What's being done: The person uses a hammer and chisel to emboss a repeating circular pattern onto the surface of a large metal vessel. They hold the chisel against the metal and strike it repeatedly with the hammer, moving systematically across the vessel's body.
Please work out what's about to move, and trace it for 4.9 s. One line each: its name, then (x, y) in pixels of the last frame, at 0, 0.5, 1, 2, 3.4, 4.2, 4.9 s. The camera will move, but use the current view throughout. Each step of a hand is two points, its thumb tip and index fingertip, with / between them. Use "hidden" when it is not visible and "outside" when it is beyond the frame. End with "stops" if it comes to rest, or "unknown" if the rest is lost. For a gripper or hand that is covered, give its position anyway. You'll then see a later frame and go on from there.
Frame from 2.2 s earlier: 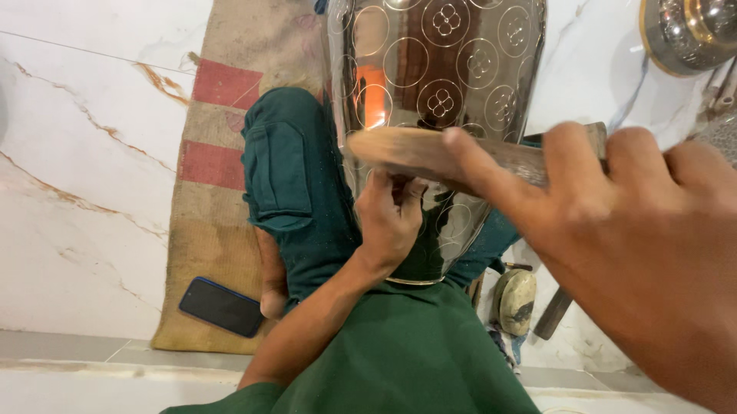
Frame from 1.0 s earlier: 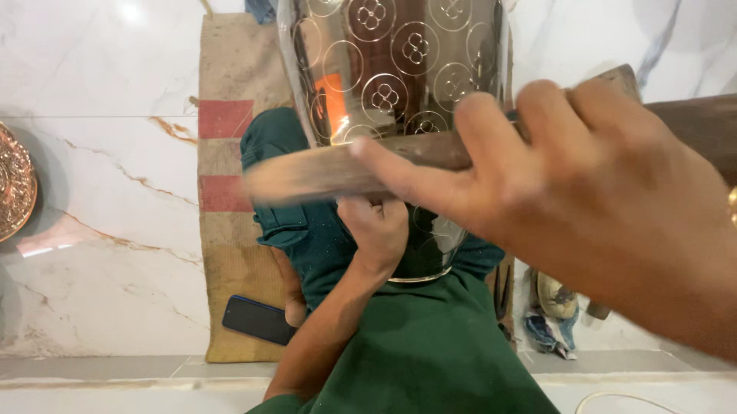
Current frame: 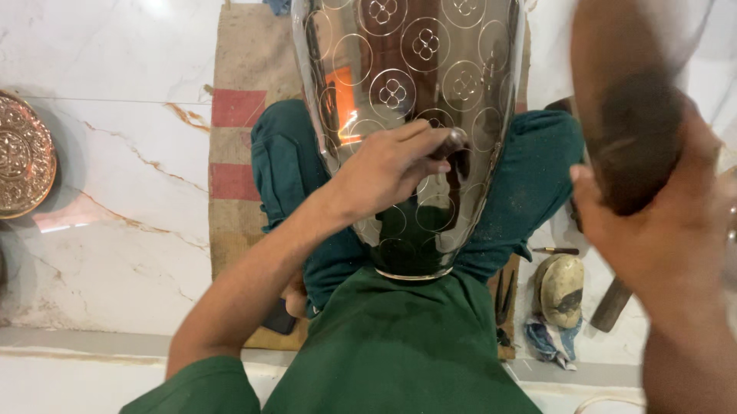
wooden mallet stick: (628, 127) (565, 205) (554, 235) (583, 184) (581, 176) (584, 192) (620, 108)
small metal chisel: (449, 143) (476, 177) (452, 115) (501, 148) (493, 101) (500, 147) (485, 116)
left hand: (443, 167)/(454, 136) (455, 192)/(477, 170) (462, 136)/(481, 113) (478, 168)/(517, 141) (490, 141)/(512, 99) (479, 163)/(512, 138) (475, 144)/(495, 106)
right hand: (583, 184)/(616, 102) (540, 220)/(597, 203) (545, 228)/(611, 223) (537, 216)/(589, 189) (549, 205)/(603, 161) (528, 203)/(590, 177) (576, 163)/(631, 101)

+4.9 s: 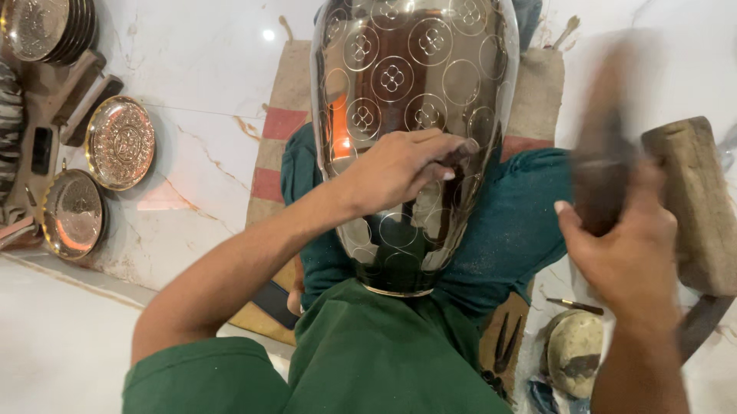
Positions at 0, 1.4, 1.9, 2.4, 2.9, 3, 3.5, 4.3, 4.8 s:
wooden mallet stick: (603, 155) (472, 120) (525, 155) (602, 157) (541, 210) (549, 206) (550, 206) (496, 198) (527, 175)
small metal chisel: (459, 152) (382, 170) (402, 168) (467, 161) (461, 152) (451, 145) (463, 178) (380, 212) (387, 174)
left hand: (449, 176)/(468, 143) (408, 170)/(391, 162) (421, 166)/(411, 159) (457, 183)/(473, 155) (455, 178)/(473, 147) (451, 179)/(469, 140) (448, 193)/(477, 164) (397, 193)/(395, 183) (408, 180)/(393, 166)
right hand: (561, 207)/(611, 149) (514, 161)/(508, 83) (573, 176)/(500, 111) (556, 204)/(620, 147) (520, 242)/(569, 194) (518, 240)/(575, 191) (542, 240)/(586, 196) (507, 201)/(421, 144) (550, 189)/(495, 124)

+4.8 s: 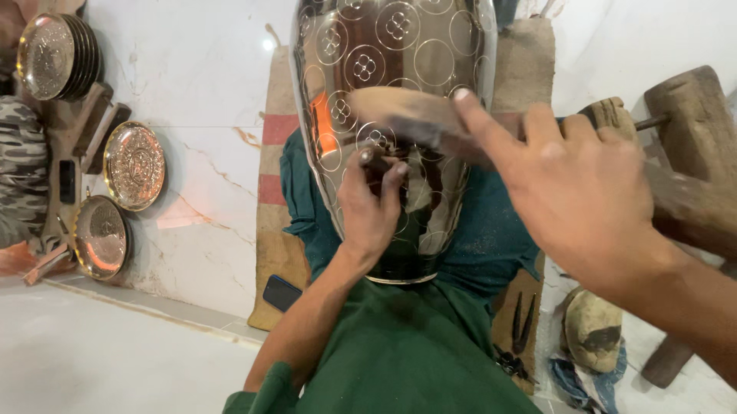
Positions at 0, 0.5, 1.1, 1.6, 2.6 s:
wooden mallet stick: (507, 144) (464, 148) (553, 168) (571, 249) (580, 157)
small metal chisel: (374, 162) (379, 183) (454, 159) (466, 197) (445, 146)
left hand: (396, 166)/(379, 153) (401, 166)/(387, 159) (442, 182)/(460, 151) (443, 208)/(477, 198) (434, 167)/(456, 133)
right hand: (532, 155)/(468, 96) (471, 161)/(407, 88) (542, 209)/(582, 149) (513, 239)/(563, 233) (537, 198)/(606, 138)

